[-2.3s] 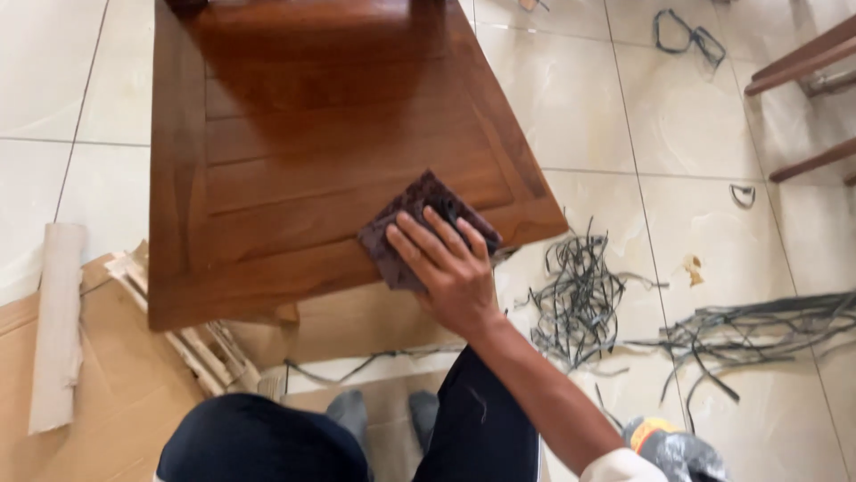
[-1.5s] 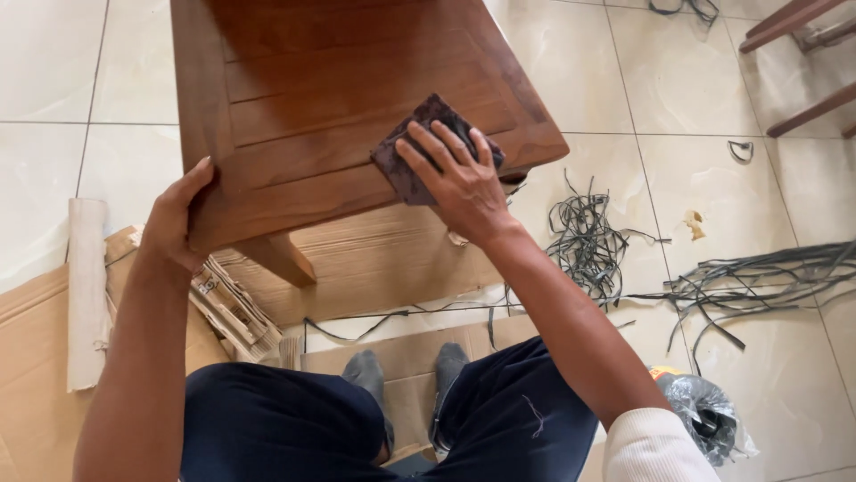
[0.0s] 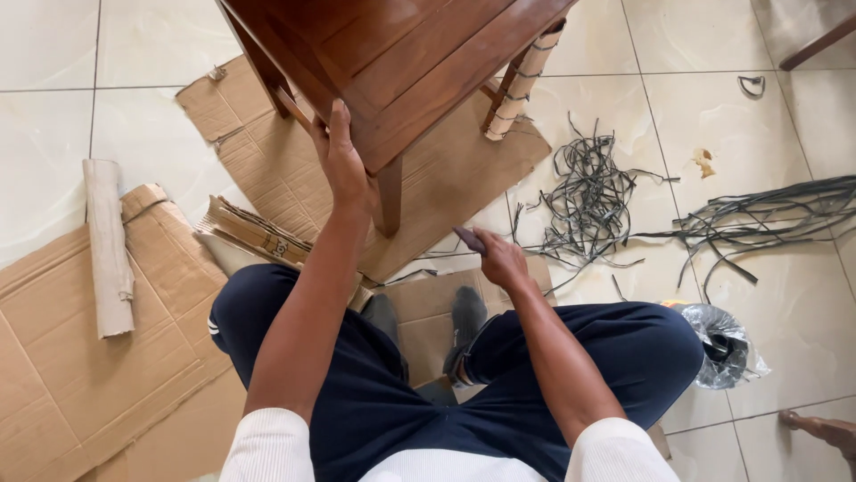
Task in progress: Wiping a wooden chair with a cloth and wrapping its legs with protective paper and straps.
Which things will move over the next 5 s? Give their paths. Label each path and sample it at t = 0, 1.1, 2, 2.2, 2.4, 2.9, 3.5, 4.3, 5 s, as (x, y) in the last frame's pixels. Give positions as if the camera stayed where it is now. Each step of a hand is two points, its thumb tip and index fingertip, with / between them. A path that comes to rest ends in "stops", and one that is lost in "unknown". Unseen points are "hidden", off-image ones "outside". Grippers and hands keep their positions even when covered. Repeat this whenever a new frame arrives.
wooden chair: (395, 47) (377, 80) stops
dark maroon cloth: (469, 240) (428, 291) (429, 296) (427, 307) (427, 313) (418, 331) stops
brown cardboard wrapping sheet: (267, 241) (259, 231) (211, 238) stops
left hand: (336, 108)/(326, 95) (352, 298)/(354, 281) (382, 289)/(372, 272) (396, 288)/(390, 271) (418, 284)/(417, 269) (449, 286)/(451, 274) (434, 288)/(431, 266) (332, 296)/(316, 281) (259, 297)/(233, 299)
right hand: (489, 250)/(474, 227) (388, 330)/(385, 312) (404, 334)/(410, 304) (406, 355)/(417, 336) (402, 352)/(399, 339) (438, 310)/(443, 306) (439, 301)/(441, 292) (341, 328)/(337, 312) (347, 325)/(348, 314)

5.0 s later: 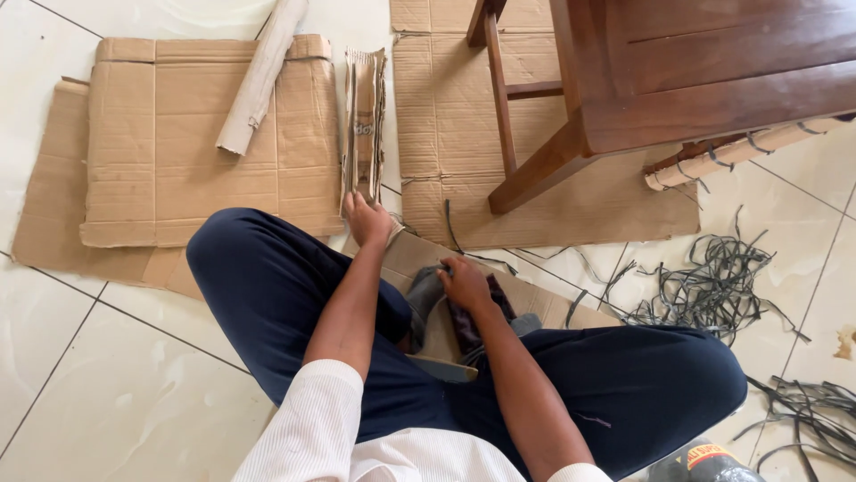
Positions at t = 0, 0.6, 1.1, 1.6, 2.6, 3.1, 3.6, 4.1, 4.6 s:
brown cardboard wrapping sheet: (364, 127) (364, 127) (364, 127) (360, 129) (371, 134) (365, 135) (361, 132) (358, 125) (416, 106)
left hand: (376, 202)/(355, 191) (406, 233)/(395, 233) (384, 223)/(359, 198) (371, 208)/(364, 209) (364, 203)/(363, 205) (376, 210)/(352, 215) (371, 209)/(366, 222) (361, 191)/(364, 199) (413, 219)/(414, 216)
right hand: (439, 272)/(443, 263) (437, 272)/(441, 263) (438, 272)/(443, 262) (440, 272)/(444, 262) (440, 272)/(444, 262) (441, 271)/(444, 262) (441, 272)/(445, 263) (441, 273)/(445, 264) (453, 247)/(458, 240)

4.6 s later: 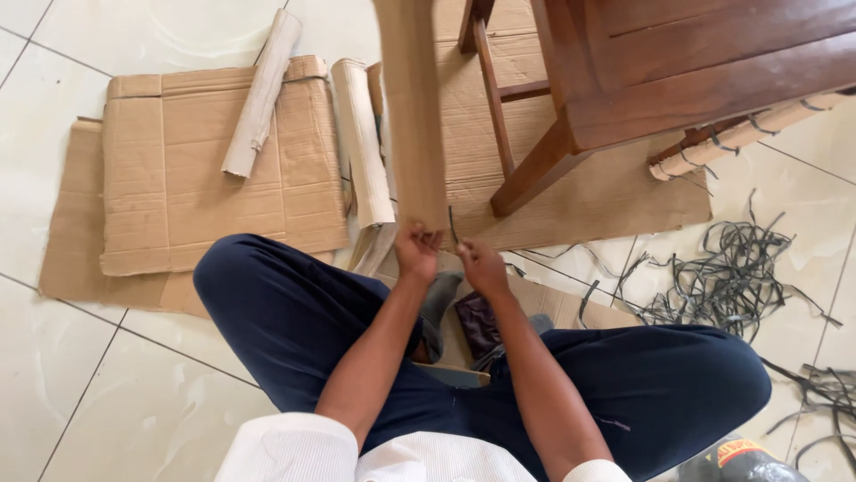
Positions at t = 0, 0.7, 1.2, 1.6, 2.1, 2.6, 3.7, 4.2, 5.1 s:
brown cardboard wrapping sheet: (413, 114) (515, 189) (534, 160) (532, 163) (511, 188) (500, 205) (529, 173) stops
thin black strap: (572, 248) (572, 248) (572, 248) (572, 248) (572, 248) (572, 248) (572, 248) (619, 246) (575, 272)
left hand: (416, 226)/(417, 223) (479, 216)/(459, 191) (536, 181)/(516, 135) (541, 178)/(522, 142) (510, 218)/(482, 190) (517, 224)/(478, 199) (533, 204)/(495, 170) (528, 192)/(496, 160) (521, 190)/(506, 173)
right hand: (458, 252)/(462, 245) (518, 222)/(513, 209) (531, 196)/(531, 192) (526, 202)/(543, 184) (533, 234)/(543, 229) (535, 254)/(547, 248) (605, 277)/(618, 276) (612, 259)/(614, 255) (589, 262)/(588, 259)

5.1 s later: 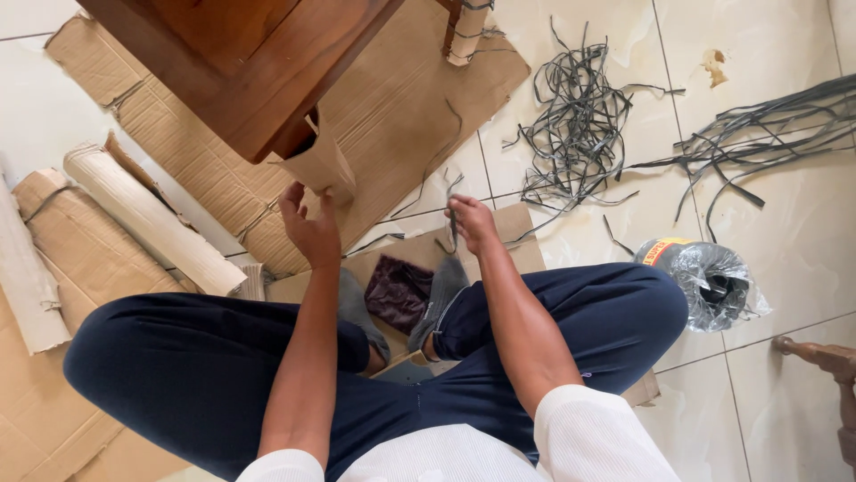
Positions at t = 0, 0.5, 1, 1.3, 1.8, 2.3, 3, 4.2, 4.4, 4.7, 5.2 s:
thin black strap: (452, 212) (432, 186) (447, 170) (439, 174) (439, 172) (423, 161) (365, 160) (422, 198) (418, 226) (424, 202) (430, 196)
left hand: (328, 191)/(303, 184) (336, 194)/(292, 181) (334, 196)/(297, 183) (333, 191)/(298, 176) (332, 196)/(298, 179) (328, 188)/(297, 172) (320, 192)/(291, 165) (339, 143)/(276, 110) (342, 143)/(291, 108) stops
right hand: (454, 199)/(453, 195) (436, 190)/(440, 181) (426, 185)/(436, 172) (441, 172)/(437, 169) (433, 179)/(437, 162) (432, 145)/(430, 143) (313, 178)/(333, 139) (335, 179)/(336, 160) (345, 187)/(346, 150) (413, 134)/(413, 150) (431, 149)/(441, 132)

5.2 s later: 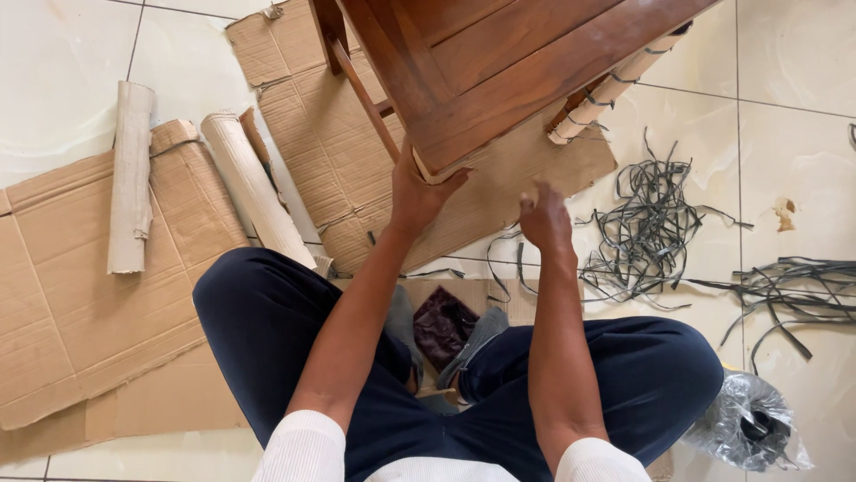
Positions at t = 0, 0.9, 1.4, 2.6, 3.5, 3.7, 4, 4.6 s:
thin black strap: (500, 238) (465, 182) (438, 185) (402, 188) (433, 185) (433, 186) (435, 189) (426, 198)
left hand: (472, 174)/(437, 129) (468, 176)/(430, 129) (374, 137)/(409, 116) (409, 189)/(414, 192) (429, 201)/(431, 196) (432, 201)/(433, 199) (432, 204)/(433, 203) (433, 225)/(428, 219)
right hand: (520, 198)/(531, 186) (465, 176)/(456, 156) (414, 180)/(434, 154) (414, 177)/(435, 157) (454, 185)/(458, 182) (454, 190)/(453, 188) (440, 201)/(438, 196) (436, 195)/(437, 192)

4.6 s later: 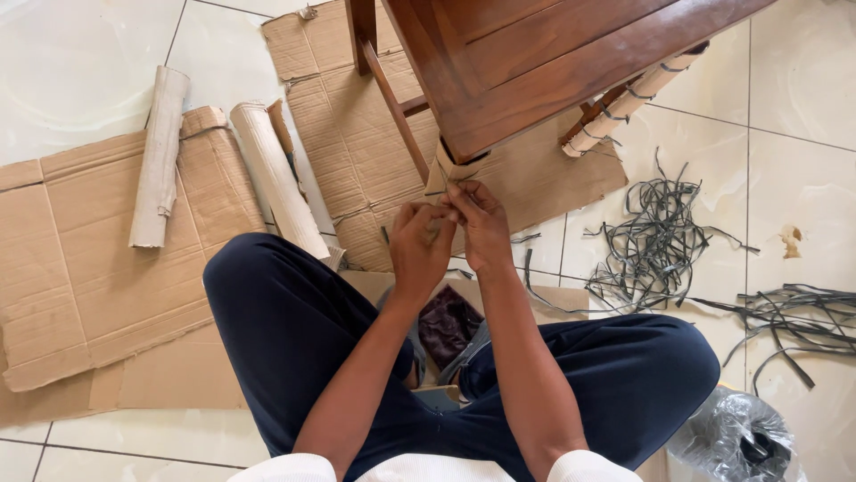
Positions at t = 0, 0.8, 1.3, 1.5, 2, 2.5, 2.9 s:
left hand: (451, 217)/(447, 211) (429, 187)/(430, 188) (444, 192)/(444, 195) (443, 190)/(447, 199) (437, 184)/(446, 184) (432, 183)/(445, 182) (428, 172)/(441, 180)

